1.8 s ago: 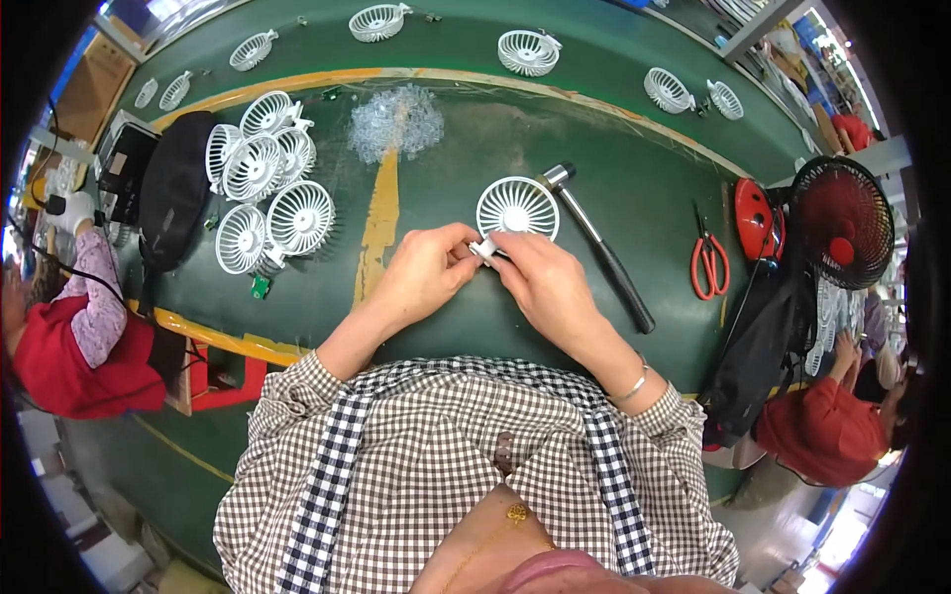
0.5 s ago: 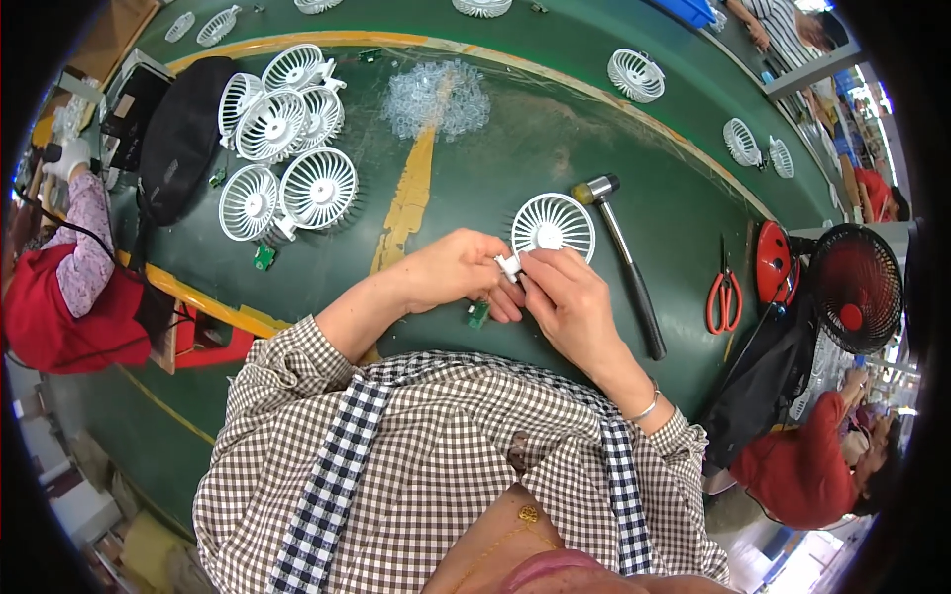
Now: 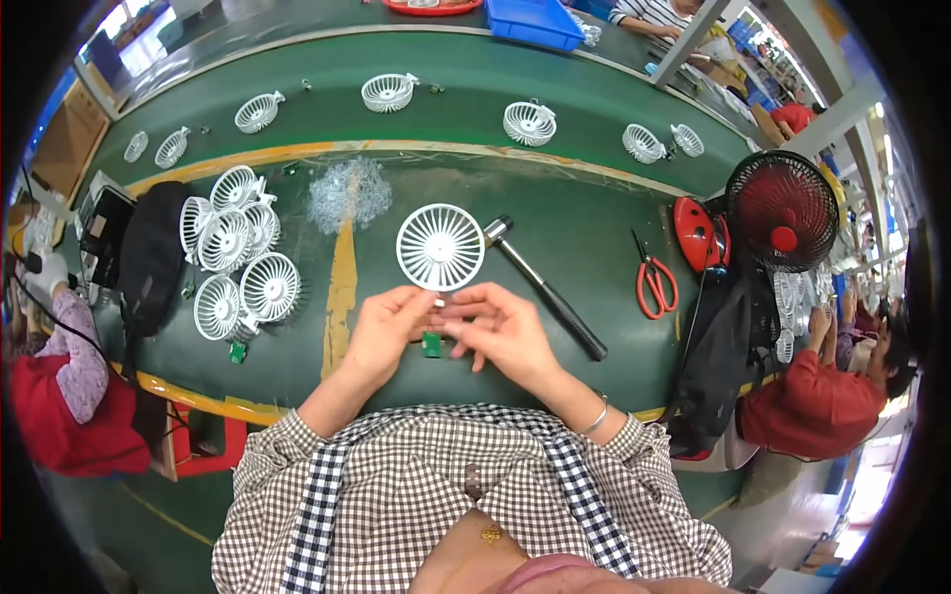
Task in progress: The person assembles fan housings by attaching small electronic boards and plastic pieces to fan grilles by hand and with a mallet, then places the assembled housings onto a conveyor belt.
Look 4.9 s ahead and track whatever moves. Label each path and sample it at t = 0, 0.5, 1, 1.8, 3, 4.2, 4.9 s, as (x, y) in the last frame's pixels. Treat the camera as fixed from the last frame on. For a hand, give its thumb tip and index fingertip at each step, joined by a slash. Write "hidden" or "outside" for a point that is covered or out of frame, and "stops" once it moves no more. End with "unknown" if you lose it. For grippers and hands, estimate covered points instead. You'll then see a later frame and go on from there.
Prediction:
white fan grille housing: (440, 248) (459, 294) (426, 332) (429, 348) (438, 342) (452, 339) (604, 109)
left hand: (432, 298)/(446, 303) (430, 325)/(432, 350) (449, 340)/(434, 304) (442, 333)/(435, 314) (361, 239)/(360, 230) (436, 318)/(443, 308) (417, 278)/(422, 274)
right hand: (454, 325)/(457, 305) (448, 354)/(445, 339) (505, 288)/(512, 271) (479, 326)/(483, 302) (454, 323)/(453, 321) (457, 318)/(456, 316) (588, 133)/(595, 124)

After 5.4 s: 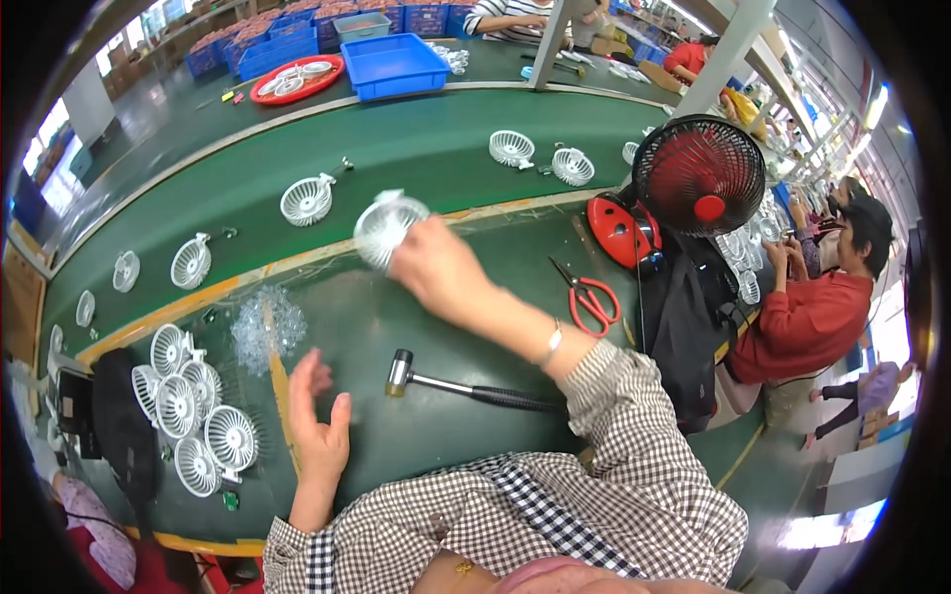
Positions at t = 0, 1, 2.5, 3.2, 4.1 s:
mallet with black handle: (475, 392) (475, 392) (475, 392) (475, 392) (477, 353)
white fan grille housing: (391, 232) (365, 405) (358, 408) (373, 432) (370, 460)
left hand: (346, 395)/(324, 366) (389, 423)/(359, 408) (383, 426)/(398, 426) (381, 438)/(396, 450) (406, 439)/(383, 407)
right hand: (402, 274)/(405, 265) (384, 394)/(382, 387) (405, 426)/(387, 417) (411, 454)/(403, 448) (470, 369)/(457, 348)

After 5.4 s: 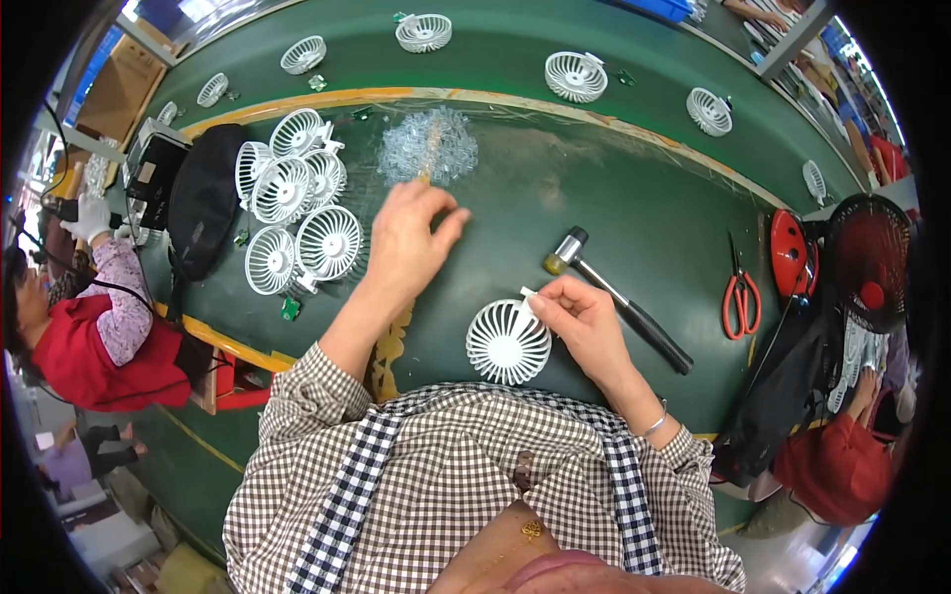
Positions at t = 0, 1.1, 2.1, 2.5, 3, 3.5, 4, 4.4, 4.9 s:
white fan grille housing: (508, 340) (514, 335) (523, 350) (754, 126) (763, 143) stops
white fan grille housing: (575, 76) (575, 76) (575, 76) (575, 76) (647, 90) (516, 288) (539, 255) stops
left hand: (465, 223)/(453, 218) (497, 273)/(496, 262) (516, 305)/(526, 297) (497, 249)/(508, 236) (490, 250)/(499, 228) (503, 333)/(497, 260) (501, 296)/(490, 269) (494, 286)/(484, 284) (502, 298)/(514, 302)
right hand: (532, 303)/(532, 308) (539, 298)/(534, 301) (537, 311)/(532, 313) (729, 118)/(735, 121) (630, 128)/(637, 123) (567, 304)/(557, 283) (525, 273)/(523, 257) (535, 259)/(529, 251) (534, 264)/(529, 262)

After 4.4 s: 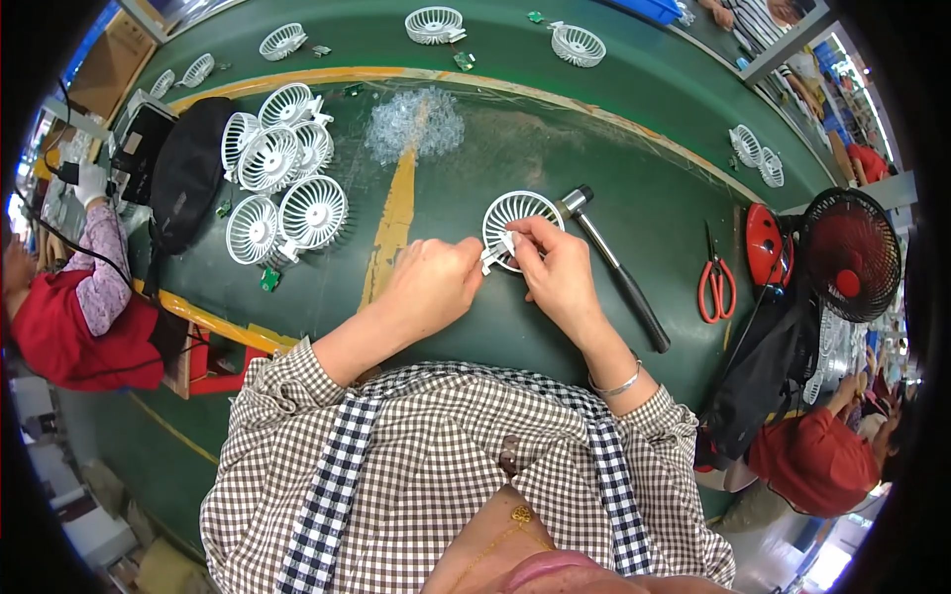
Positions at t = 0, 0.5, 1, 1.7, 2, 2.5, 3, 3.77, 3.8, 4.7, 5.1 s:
mallet with black handle: (617, 267) (617, 267) (617, 267) (617, 267) (617, 267) (603, 266) (597, 285) stops
white fan grille housing: (522, 229) (515, 229) (509, 222) (516, 249) (496, 304) (481, 295) (483, 308) (490, 316) (489, 313) (496, 322) (496, 326)
left hand: (476, 263)/(466, 260) (483, 275)/(495, 280) (493, 265)/(500, 277) (491, 276)/(492, 297) (484, 266)/(471, 280) (502, 300)/(489, 257) (498, 290)/(494, 266) (495, 271)/(497, 268) (497, 271)/(499, 269) (429, 163)/(429, 153) (439, 166)/(442, 160)
right hand: (517, 237)/(511, 230) (516, 242)/(511, 241) (505, 277)/(497, 259) (516, 307)/(513, 296) (510, 303)/(524, 300) (593, 258)/(600, 247) (547, 289)/(557, 262) (519, 285)/(528, 275) (519, 282)/(527, 271) (509, 279)/(511, 287) (505, 284)/(506, 289)

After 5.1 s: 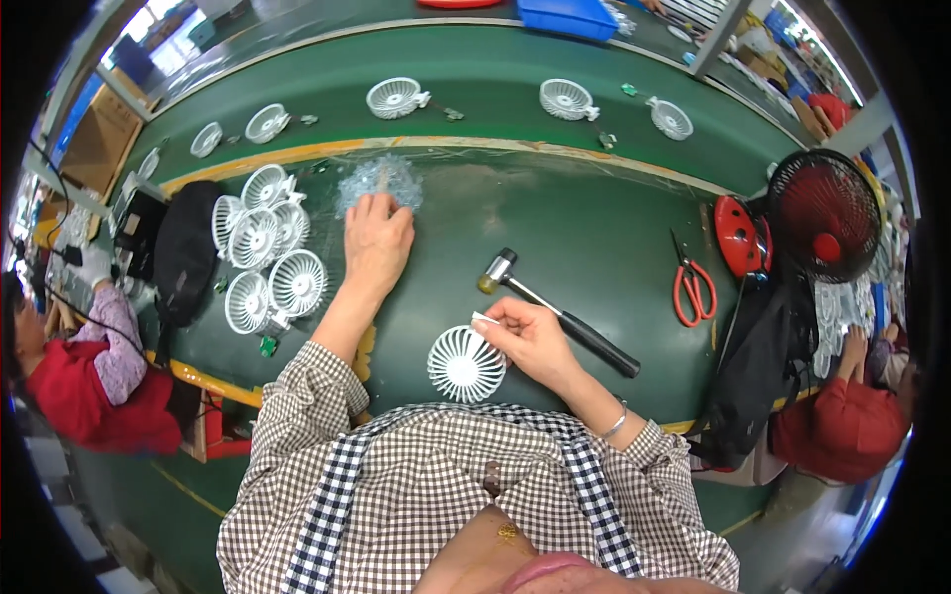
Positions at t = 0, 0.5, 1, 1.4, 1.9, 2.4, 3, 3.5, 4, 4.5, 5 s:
white fan grille housing: (467, 362) (468, 353) (473, 359) (535, 293) (699, 121) stops
white fan grille housing: (566, 99) (566, 99) (566, 99) (566, 99) (621, 107) (478, 213) (470, 275) (477, 277) (478, 276) (458, 276) (463, 255)
left hand: (409, 224)/(409, 219) (464, 302)/(465, 291) (474, 319)/(478, 309) (470, 281)/(479, 273) (464, 289)/(468, 284) (448, 274)/(453, 248) (462, 325)/(449, 279) (468, 320)/(460, 310) (465, 323)/(461, 333) (467, 326)/(484, 326) (461, 299)/(477, 303)
right hand: (478, 324)/(481, 329) (488, 326)/(484, 322) (494, 325)/(490, 325) (561, 275)/(561, 270) (629, 128)/(633, 124) (484, 279)/(478, 264) (499, 312)/(494, 300) (490, 291)/(488, 280) (492, 287)/(489, 281) (489, 323)/(480, 308) (481, 323)/(486, 306)

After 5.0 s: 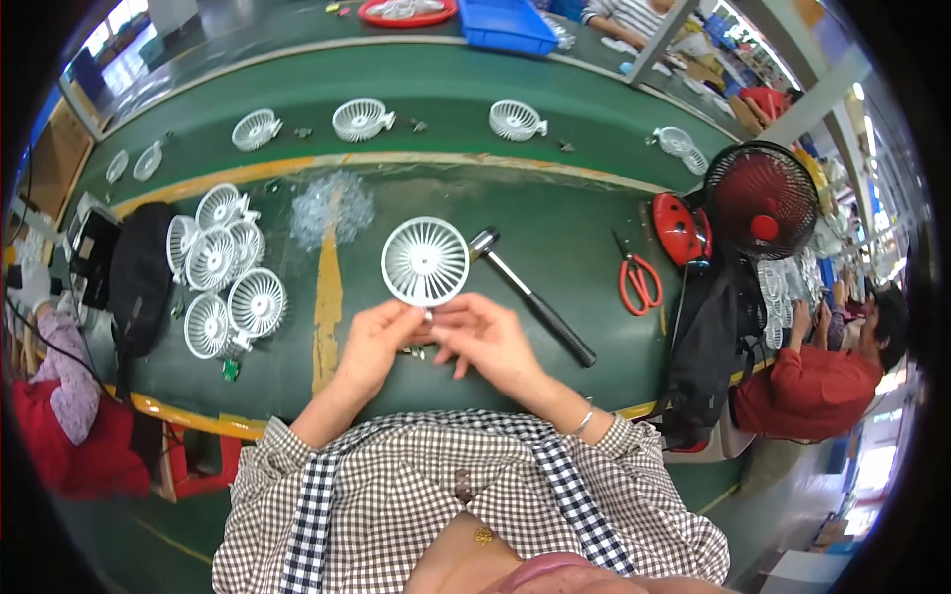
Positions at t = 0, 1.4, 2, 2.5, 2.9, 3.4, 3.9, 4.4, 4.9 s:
white fan grille housing: (425, 261) (411, 354) (425, 368) (427, 369) (432, 366) (435, 361) (426, 370) (432, 379) (576, 168)
left hand: (418, 310)/(433, 313) (436, 348)/(417, 316) (425, 335)/(423, 326) (423, 325)/(423, 319) (371, 232)/(366, 224) (390, 275)/(388, 269) (423, 321)/(419, 301) (431, 330)/(431, 316) (426, 285)/(425, 277)
right hand: (440, 330)/(443, 314) (520, 301)/(518, 271) (461, 339)/(466, 326) (448, 340)/(458, 324) (446, 328)/(444, 329) (451, 323)/(449, 324) (444, 333)/(439, 331) (449, 340)/(444, 341) (587, 153)/(589, 151)

